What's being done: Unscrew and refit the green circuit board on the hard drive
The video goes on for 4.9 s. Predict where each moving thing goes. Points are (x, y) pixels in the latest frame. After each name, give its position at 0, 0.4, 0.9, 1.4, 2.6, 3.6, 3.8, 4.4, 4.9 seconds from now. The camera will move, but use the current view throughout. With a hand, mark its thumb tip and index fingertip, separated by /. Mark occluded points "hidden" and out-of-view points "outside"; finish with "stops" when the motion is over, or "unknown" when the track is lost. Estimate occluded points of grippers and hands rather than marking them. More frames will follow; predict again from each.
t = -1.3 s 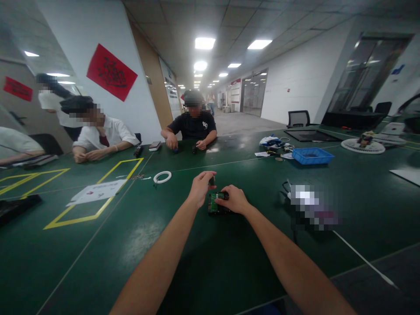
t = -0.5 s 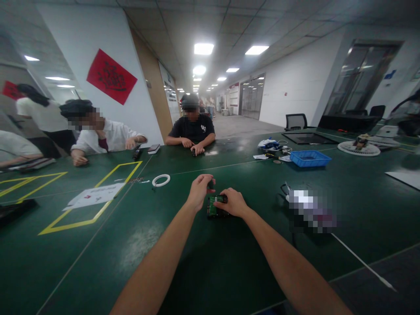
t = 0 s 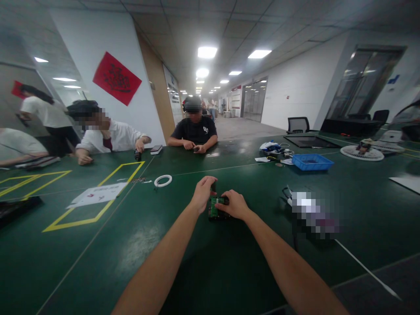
dark green-handled screwdriver: (213, 187) (214, 187) (212, 187) (211, 186) (189, 177) (179, 191) (178, 190) (190, 187) (205, 185)
left hand: (214, 179)/(216, 180) (214, 178)/(215, 180) (214, 178)/(214, 180) (213, 177)/(213, 179) (190, 168)/(191, 170) (194, 194)/(195, 195) (194, 194)/(195, 196) (202, 189)/(204, 190) (213, 184)/(215, 186)
right hand: (217, 204)/(222, 198) (217, 204)/(222, 198) (217, 204)/(222, 198) (217, 204)/(222, 198) (217, 203)/(222, 198) (219, 198)/(221, 197) (219, 198)/(221, 197) (228, 189)/(229, 189) (222, 191)/(220, 191)

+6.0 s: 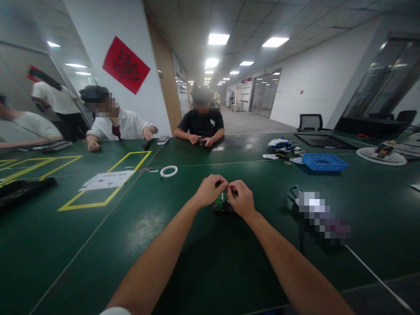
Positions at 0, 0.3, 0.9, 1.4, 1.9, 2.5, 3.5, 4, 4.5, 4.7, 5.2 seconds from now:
dark green-handled screwdriver: (217, 184) (217, 184) (217, 184) (217, 184) (217, 184) (217, 184) (205, 188) stops
left hand: (227, 183)/(227, 186) (227, 183)/(228, 186) (227, 184)/(227, 186) (227, 184)/(228, 186) (227, 184)/(228, 187) (227, 184)/(228, 187) (222, 194)/(218, 193) stops

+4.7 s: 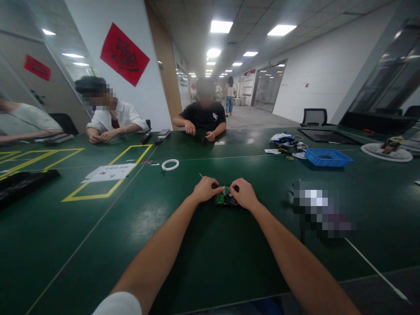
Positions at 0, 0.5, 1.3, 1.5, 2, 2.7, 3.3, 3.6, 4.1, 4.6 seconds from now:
dark green-handled screwdriver: (207, 181) (207, 181) (209, 175) (212, 172) (227, 175) (239, 175) stops
left hand: (224, 189)/(219, 187) (223, 188)/(219, 187) (217, 176)/(217, 175) (220, 173)/(219, 170) (237, 179)/(239, 172) (218, 177)/(218, 175) (220, 191)/(221, 185) (220, 194)/(221, 186) stops
right hand: (232, 187)/(232, 189) (235, 186)/(233, 187) (241, 181)/(241, 182) (240, 179)/(239, 177) (228, 184)/(227, 174) (234, 177)/(236, 173) (232, 179)/(233, 177) (232, 179)/(233, 177) (232, 180)/(239, 166) (232, 179)/(241, 164)

